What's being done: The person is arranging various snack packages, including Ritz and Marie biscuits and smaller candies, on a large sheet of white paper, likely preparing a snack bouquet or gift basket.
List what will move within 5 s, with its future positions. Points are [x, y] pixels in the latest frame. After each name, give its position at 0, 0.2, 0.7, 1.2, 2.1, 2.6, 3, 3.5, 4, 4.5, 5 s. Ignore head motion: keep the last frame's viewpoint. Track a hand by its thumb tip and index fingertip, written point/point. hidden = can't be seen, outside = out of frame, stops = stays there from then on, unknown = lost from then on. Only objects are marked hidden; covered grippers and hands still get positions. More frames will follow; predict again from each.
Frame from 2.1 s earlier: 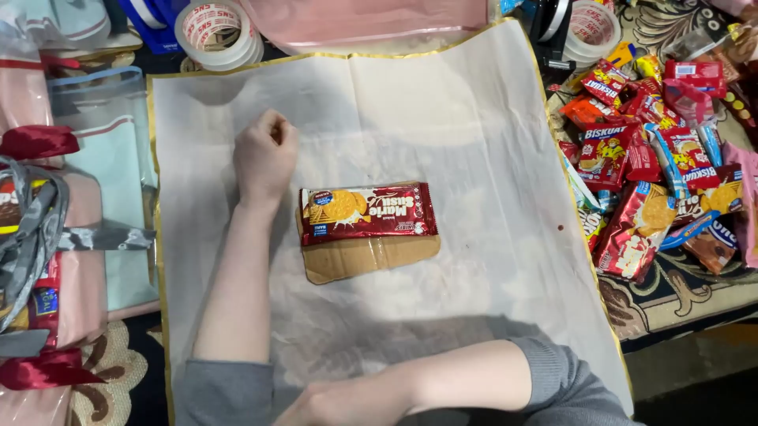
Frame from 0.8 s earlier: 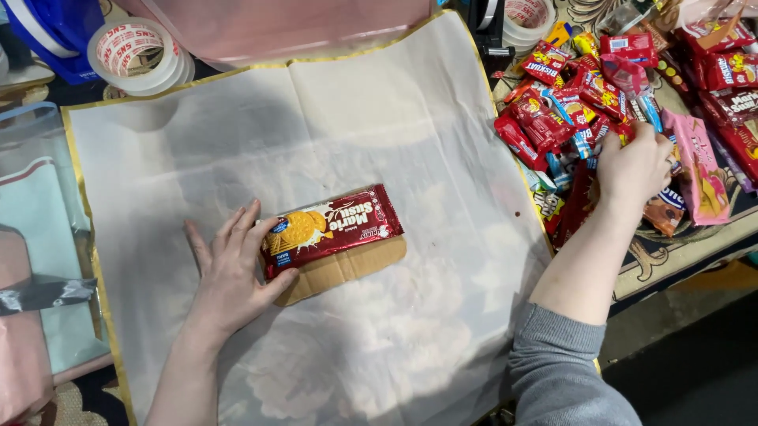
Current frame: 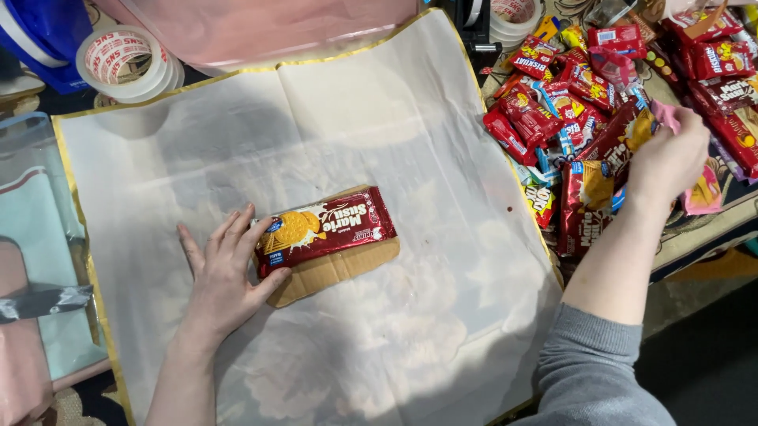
red Marie Susu biscuit pack: [324, 231] [326, 231] [321, 228] [322, 229] [320, 227] [308, 220] [303, 216] [304, 216] [302, 217] [311, 219] [311, 218]
red Marie Susu biscuit pack: [621, 140] [621, 140] [621, 140] [621, 140] [607, 133] [283, 281] [265, 292] [273, 268] [259, 296] [279, 301] [278, 316]
left hand: [287, 272]/[268, 220] [287, 275]/[268, 222] [289, 276]/[262, 223] [289, 277]/[263, 224] [287, 275]/[263, 222] [240, 261]/[246, 218] [271, 254]/[267, 238] [272, 278]/[256, 230] [267, 298]/[264, 239] [277, 273]/[270, 254] [280, 281]/[274, 261]
right hand: [680, 122]/[668, 112] [668, 160]/[672, 151] [571, 119]/[580, 107] [570, 186]/[598, 182] [629, 131]/[657, 121] [360, 224]/[346, 207] [352, 296]/[319, 216] [367, 264]/[336, 196] [372, 284]/[339, 220] [374, 237]/[361, 216] [370, 249]/[358, 224]

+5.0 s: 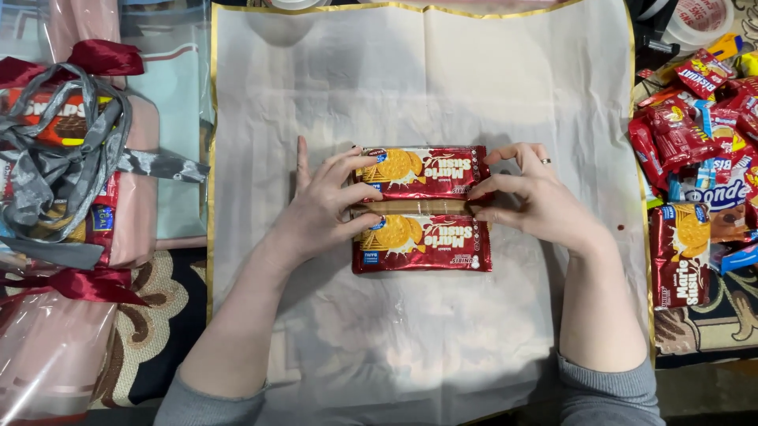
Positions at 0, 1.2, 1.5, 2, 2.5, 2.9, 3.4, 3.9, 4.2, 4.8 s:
red Marie Susu biscuit pack: [422, 243] [425, 236] [423, 237] [423, 238] [421, 230] stops
left hand: [379, 220]/[381, 199] [392, 232]/[387, 192] [380, 220]/[377, 180] [358, 210]/[355, 158] [370, 216]/[367, 161] [388, 236]/[382, 163] [388, 236]/[384, 171] [382, 230]/[380, 168] [386, 240]/[384, 173] [387, 237]/[385, 175]
right hand: [474, 219]/[470, 191] [467, 227]/[460, 177] [469, 227]/[463, 177] [468, 226]/[463, 176] [462, 218]/[460, 169] [462, 214]/[460, 166] [469, 220]/[469, 152] [466, 231]/[464, 156] [469, 236]/[466, 161] [468, 237]/[464, 160]

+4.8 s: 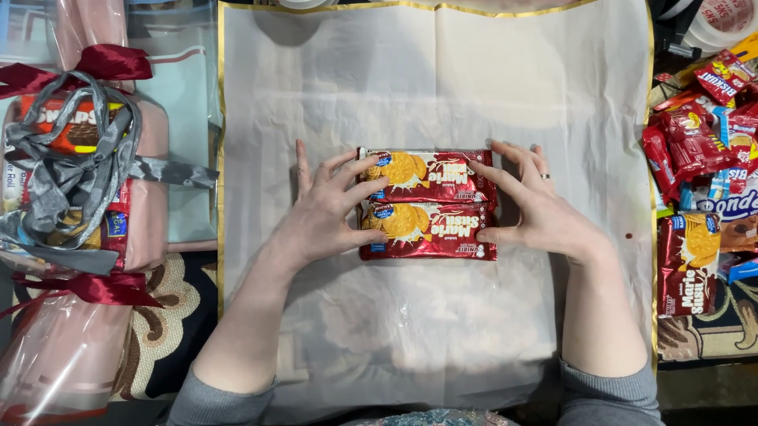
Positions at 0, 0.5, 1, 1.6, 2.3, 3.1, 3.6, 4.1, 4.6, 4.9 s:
small red Biskuat packet: [694, 138] [694, 138] [694, 138] [694, 138] [744, 145] [475, 191] [475, 189] [472, 196] [589, 201] [589, 201]
left hand: [393, 242]/[392, 181] [393, 244]/[391, 182] [391, 224]/[389, 180] stops
right hand: [474, 243]/[472, 165] [474, 244]/[471, 166] [472, 221]/[467, 180] [517, 177]/[514, 153] outside [491, 186]/[504, 177] [467, 231]/[477, 156] [460, 234]/[463, 165] [655, 124]/[652, 103] [690, 39]/[682, 42]

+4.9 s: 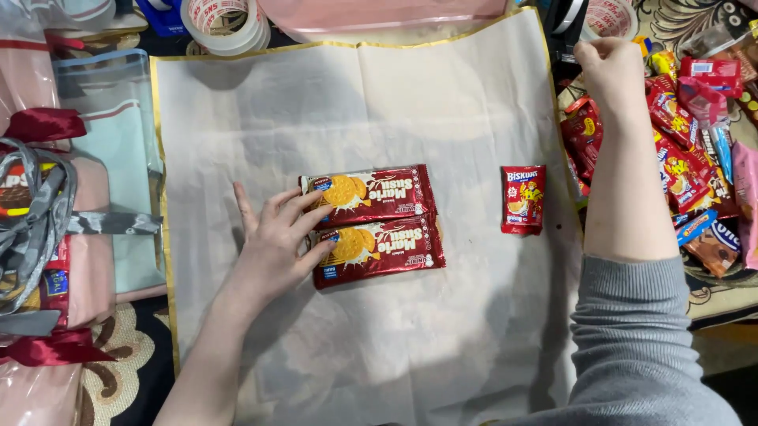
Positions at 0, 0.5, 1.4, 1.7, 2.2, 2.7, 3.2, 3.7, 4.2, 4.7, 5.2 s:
strip of clear tape: hidden hidden [580, 111] [574, 114] [570, 114] [566, 114] [507, 105] [411, 211] [411, 215] stops
left hand: [333, 244]/[332, 208] [355, 225]/[356, 213] [577, 70]/[565, 88] [573, 77]/[572, 83] [566, 70]/[572, 83] [565, 70]/[572, 79] [491, 53]/[485, 25] [398, 161]/[401, 158] [400, 171]/[399, 165] [377, 191]/[379, 175] [373, 219]/[373, 189]
right hand: [578, 48]/[575, 50] [593, 57]/[613, 69] [586, 145]/[587, 155] [582, 146]/[583, 156] [576, 148]/[576, 156] [572, 148]/[572, 156] [523, 172]/[532, 164] [420, 263]/[431, 261] [417, 265]/[424, 259] [414, 265]/[411, 230] [409, 254]/[409, 214]

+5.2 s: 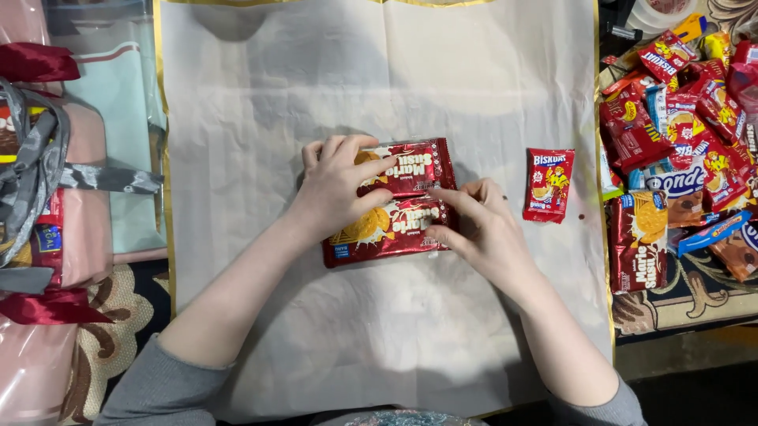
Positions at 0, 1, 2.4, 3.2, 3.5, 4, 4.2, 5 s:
left hand: [391, 194]/[392, 162] [351, 236]/[348, 173] [339, 223]/[336, 192] [344, 219]/[341, 187] [343, 213]/[340, 187] [388, 180]/[389, 187] [443, 172]/[446, 177] [617, 36]/[602, 66]
right hand: [427, 234]/[430, 192] [421, 264]/[415, 168] [419, 234]/[419, 180] [418, 233]/[421, 182] [540, 125]/[541, 104] [623, 20]/[623, 28] [636, 15]/[649, 16] [617, 160]/[618, 173]

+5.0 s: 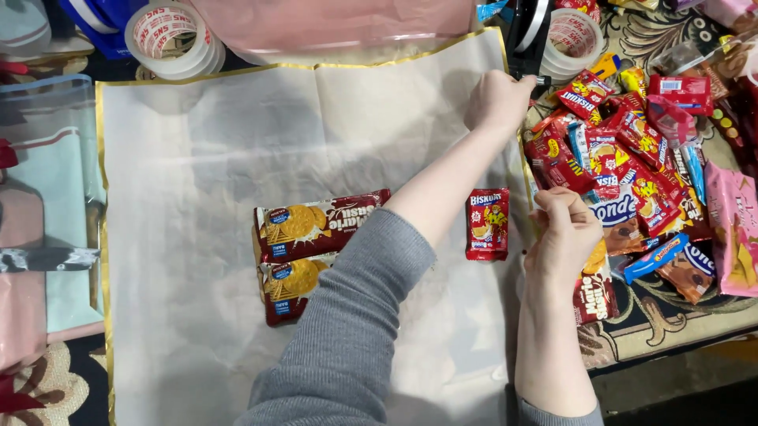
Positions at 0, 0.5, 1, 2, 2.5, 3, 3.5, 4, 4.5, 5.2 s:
strip of clear tape: [537, 140] [528, 143] [498, 123] [280, 264] [286, 266] [292, 263] [285, 268] hidden hidden hidden
left hand: [530, 82]/[520, 108] [513, 90]/[517, 94] [487, 55]/[489, 66] [264, 198]/[271, 202] [273, 205]/[267, 188] [282, 203]/[279, 207] [276, 202]/[284, 213] [303, 252]/[281, 204] [311, 277]/[297, 209] [313, 278]/[298, 209]
right hand: [541, 195]/[542, 208] [531, 195]/[531, 209] [508, 193]/[511, 197] [299, 334]/[310, 336] [294, 332]/[301, 328] [304, 330]/[307, 326] [301, 351]/[289, 333] [315, 332]/[302, 317] [344, 266]/[344, 216] [342, 270]/[347, 216]

